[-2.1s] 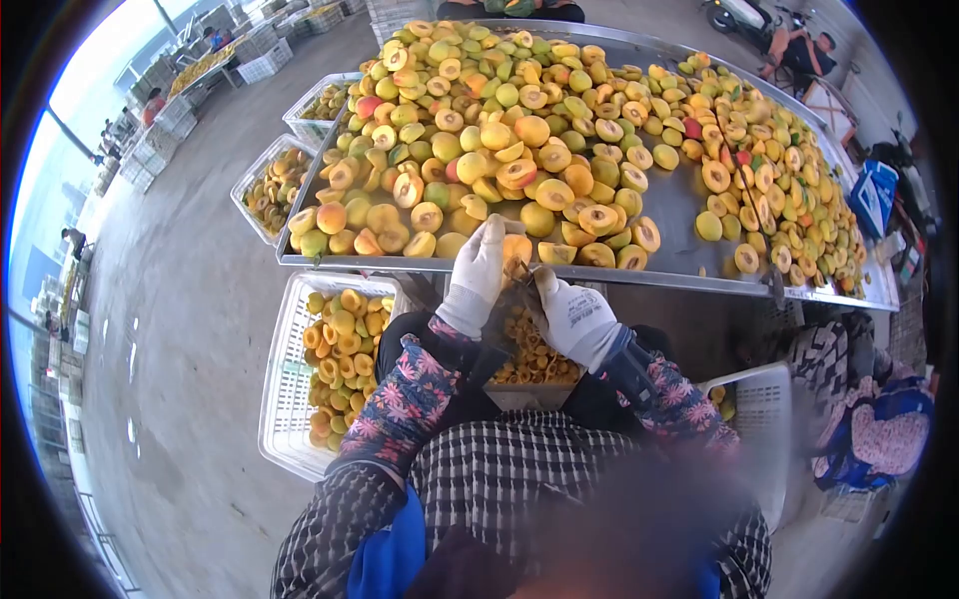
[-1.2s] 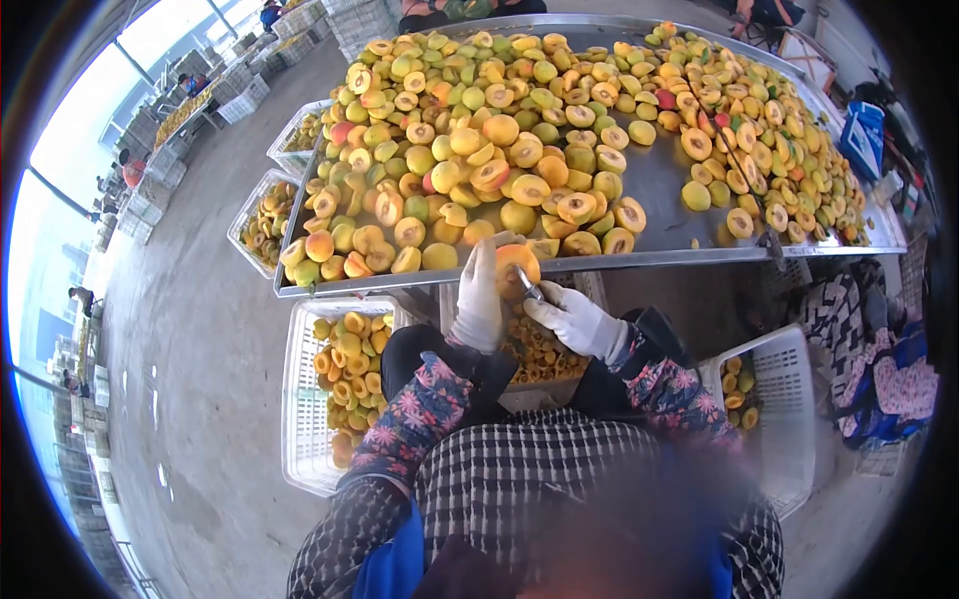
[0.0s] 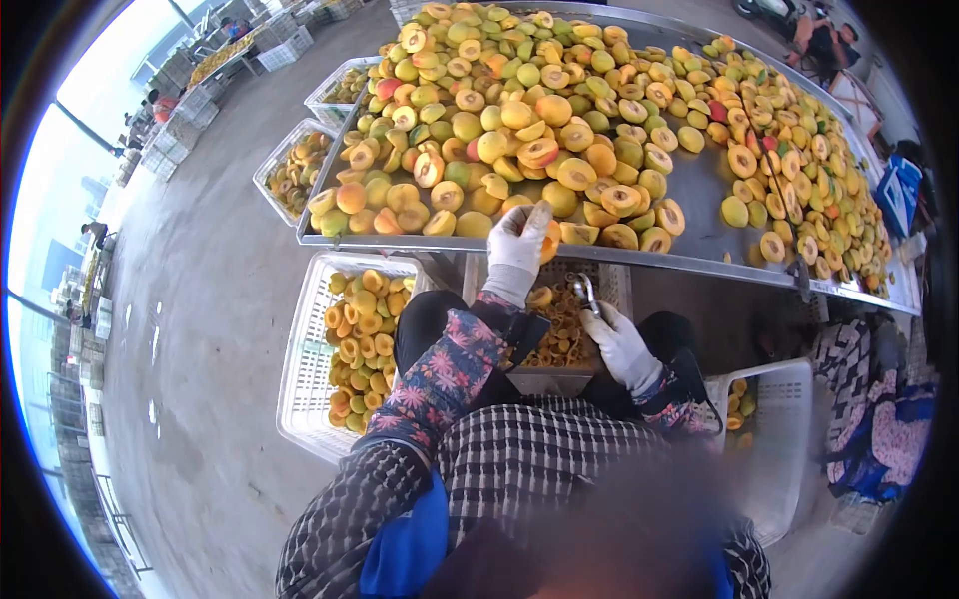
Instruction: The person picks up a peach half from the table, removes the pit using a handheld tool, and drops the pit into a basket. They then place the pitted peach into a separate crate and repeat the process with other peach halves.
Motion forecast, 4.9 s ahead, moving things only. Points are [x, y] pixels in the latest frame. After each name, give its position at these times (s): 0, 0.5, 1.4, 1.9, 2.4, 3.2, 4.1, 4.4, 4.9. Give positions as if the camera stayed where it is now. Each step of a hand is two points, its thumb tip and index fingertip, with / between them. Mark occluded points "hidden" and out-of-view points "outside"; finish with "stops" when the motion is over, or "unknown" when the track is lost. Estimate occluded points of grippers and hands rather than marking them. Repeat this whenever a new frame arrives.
metal pitting tool: [586, 294] [570, 296] [554, 238] [554, 260] [553, 274] [569, 292] [578, 327] [576, 308] [549, 261]
yellow peach half: [447, 196] [447, 196] [516, 214] [540, 238] [548, 247] [568, 269] hidden hidden hidden
yellow peach half: [474, 226] [474, 226] [474, 226] [474, 226] [474, 226] [474, 226] [466, 207] [463, 199] [532, 239]
left hand: [544, 206]/[544, 212] [440, 213]/[426, 202] [485, 181]/[523, 176] [512, 205]/[542, 209] [528, 207]/[554, 224] [561, 219]/[579, 250] [494, 232]/[472, 201] [452, 184]/[468, 178] [495, 194]/[536, 205]
right hand: [584, 316]/[584, 324] [570, 320]/[573, 326] [555, 279]/[559, 259] [549, 283]/[567, 261] [552, 302]/[560, 281] [570, 301]/[559, 315] [582, 347]/[589, 317] [578, 335]/[584, 306] [553, 283]/[561, 259]

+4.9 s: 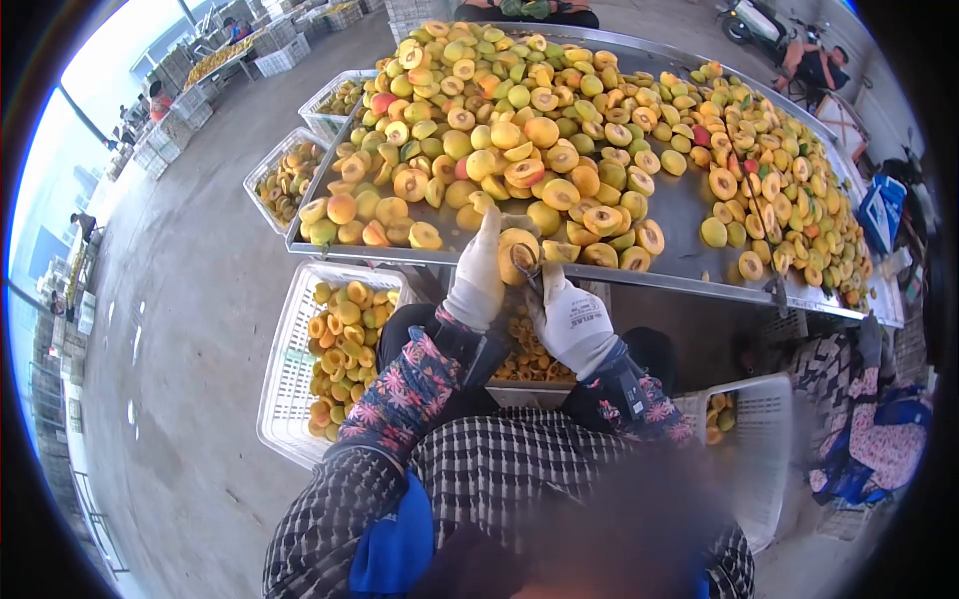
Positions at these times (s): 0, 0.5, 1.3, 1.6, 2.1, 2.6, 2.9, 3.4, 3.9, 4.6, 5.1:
metal pitting tool: [532, 276] [549, 285] [535, 310] [559, 289] [560, 310] [564, 311] [547, 271] [532, 289] [536, 305] [542, 310] [557, 323]
yellow peach half: [517, 255] [531, 258] [530, 273] [529, 269] hidden hidden hidden hidden hidden hidden hidden
greenish-yellow peach half: [518, 244] [518, 244] [518, 244] [518, 244] [518, 244] [519, 242] [507, 235] [523, 265] [530, 278] [540, 291] [539, 285]
left hand: [483, 210]/[521, 222] [497, 225]/[528, 225] [495, 221]/[539, 241] [507, 224]/[533, 241] [485, 218]/[479, 196] [520, 242]/[509, 224] [488, 208]/[505, 210] [491, 221]/[520, 237] [508, 226]/[536, 262] [514, 231]/[536, 272] [535, 238]/[546, 270]
right hand: [535, 297]/[544, 274] [543, 312]/[550, 294] [542, 313]/[525, 328] [558, 312]/[555, 313] [563, 336]/[570, 322] [563, 334]/[569, 328] [545, 305]/[553, 284] [539, 309]/[549, 287] [535, 327]/[546, 300] [540, 328]/[527, 333] [555, 342]/[552, 349]

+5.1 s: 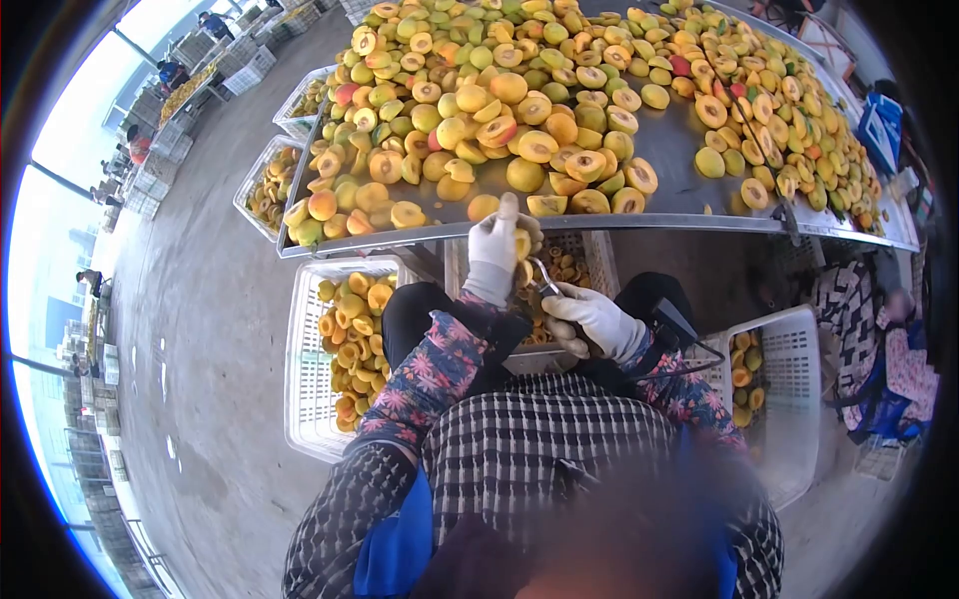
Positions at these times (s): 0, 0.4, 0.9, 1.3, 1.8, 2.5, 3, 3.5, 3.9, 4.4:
metal pitting tool: [547, 282] [563, 291] [554, 294] [525, 229] [535, 264] [542, 271] [573, 285] [562, 293] [526, 226] [537, 242]
yellow peach half: [451, 187] [451, 187] [456, 154] [506, 209] [516, 237] [534, 244] hidden hidden hidden hidden
yellow peach half: hidden hidden hidden [426, 173] [426, 173] [426, 173] [426, 173] [424, 185] [492, 197] [525, 210]
left hand: [509, 195]/[530, 227] [407, 206]/[386, 195] [466, 165]/[454, 150] [482, 187]/[508, 177] [487, 190]/[530, 214] [511, 194]/[542, 217] [390, 208]/[376, 194] [426, 185]/[421, 165] [467, 179]/[485, 164] [481, 181]/[525, 188]
right hand: [548, 302]/[546, 310] [566, 313]/[576, 300] [556, 313]/[565, 301] [524, 256]/[537, 234] [531, 290]/[539, 265] [550, 282]/[538, 297] [574, 305]/[587, 297] [563, 314]/[574, 304] [526, 259]/[540, 238] [537, 258]/[550, 244]

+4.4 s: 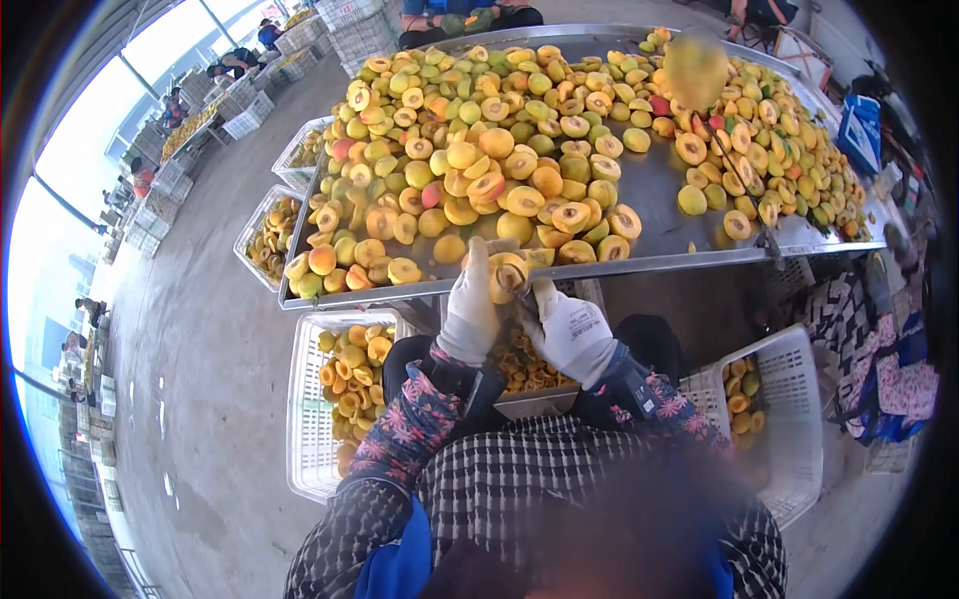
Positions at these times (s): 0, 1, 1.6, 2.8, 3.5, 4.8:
metal pitting tool: [524, 297] [544, 323] hidden [536, 327] hidden [521, 314]
yellow peach half: [506, 276] [639, 322] [608, 308] [545, 294] hidden hidden
orange-yellow peach half: [477, 264] [477, 264] [477, 264] [477, 264] [488, 253] [506, 289]
left hand: [471, 242]/[512, 246] [521, 284]/[532, 275] [518, 283]/[529, 293] [510, 257]/[536, 283] [488, 263]/[483, 243] [473, 251]/[512, 264]
right hand: [525, 312]/[537, 297] [543, 343]/[546, 328] [539, 344]/[544, 339] [545, 332]/[536, 355] [551, 349]/[546, 323] [525, 336]/[534, 311]

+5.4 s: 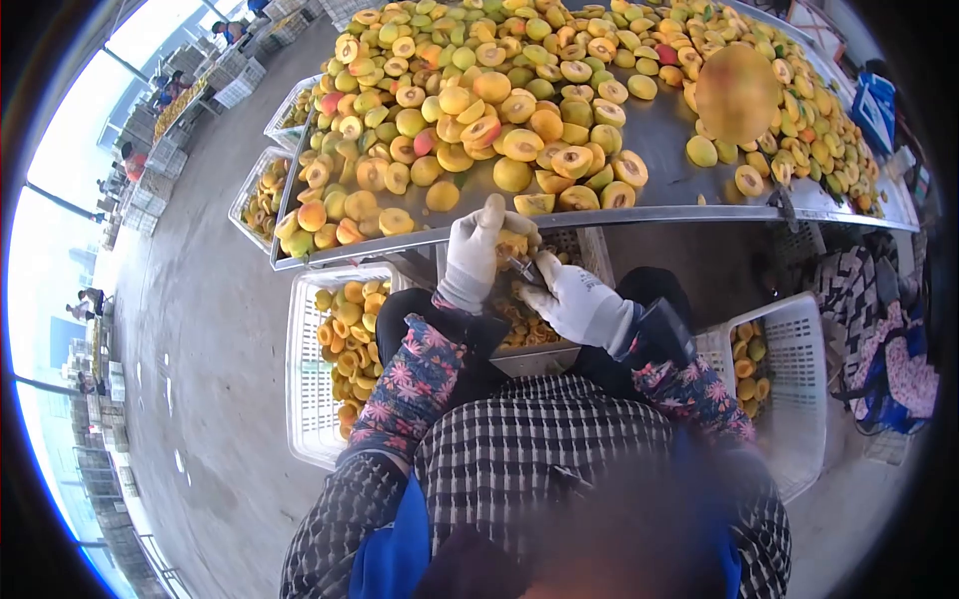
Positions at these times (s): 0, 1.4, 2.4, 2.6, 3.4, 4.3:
metal pitting tool: [524, 268] [540, 306] [506, 256] [516, 266] [555, 279] [563, 240]
yellow peach half: [442, 196] [442, 196] [485, 230] [495, 241] hidden hidden
yellow peach half: [533, 204] [533, 204] [533, 204] [533, 204] [533, 204] [489, 194]
left hand: [485, 196]/[521, 234] [419, 193]/[404, 179] [451, 190]/[493, 201] [470, 193]/[509, 216] [416, 211]/[397, 211] [466, 168]/[493, 166]
right hand: [526, 292]/[531, 279] [551, 325]/[542, 287] [507, 274]/[516, 246] [518, 286]/[518, 256] [554, 304]/[556, 306] [566, 282]/[560, 269]

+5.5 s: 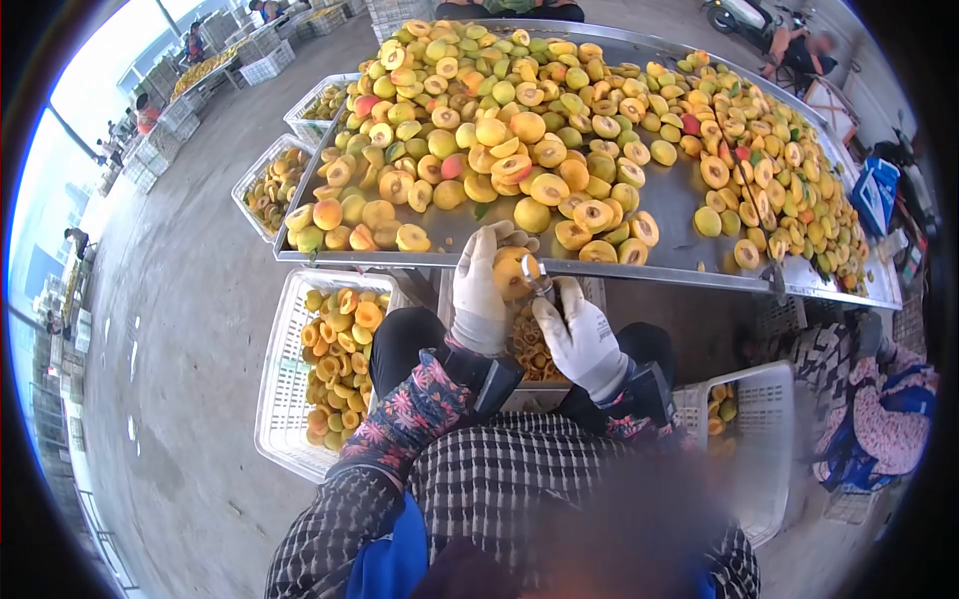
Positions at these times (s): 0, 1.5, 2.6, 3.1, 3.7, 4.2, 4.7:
metal pitting tool: [538, 279] [524, 324] [529, 320] [557, 338] [555, 334] [557, 313] [562, 297]
yellow peach half: [514, 273] [523, 298] [525, 294] hidden hidden hidden hidden
red-blushed peach half: [511, 169] [511, 169] [511, 169] [511, 169] [512, 160] [505, 240] [502, 257]
left hand: [482, 231]/[507, 229] [498, 249]/[525, 279] [499, 246]/[523, 263] [422, 223]/[407, 208] [536, 212]/[518, 180] [474, 210]/[513, 226] [466, 227]/[506, 237]
right hand: [539, 309]/[549, 293] [523, 336]/[523, 324] [529, 340]/[519, 336] [558, 353]/[566, 328] [559, 349]/[561, 320] [559, 327]/[568, 285] [560, 316]/[574, 274]

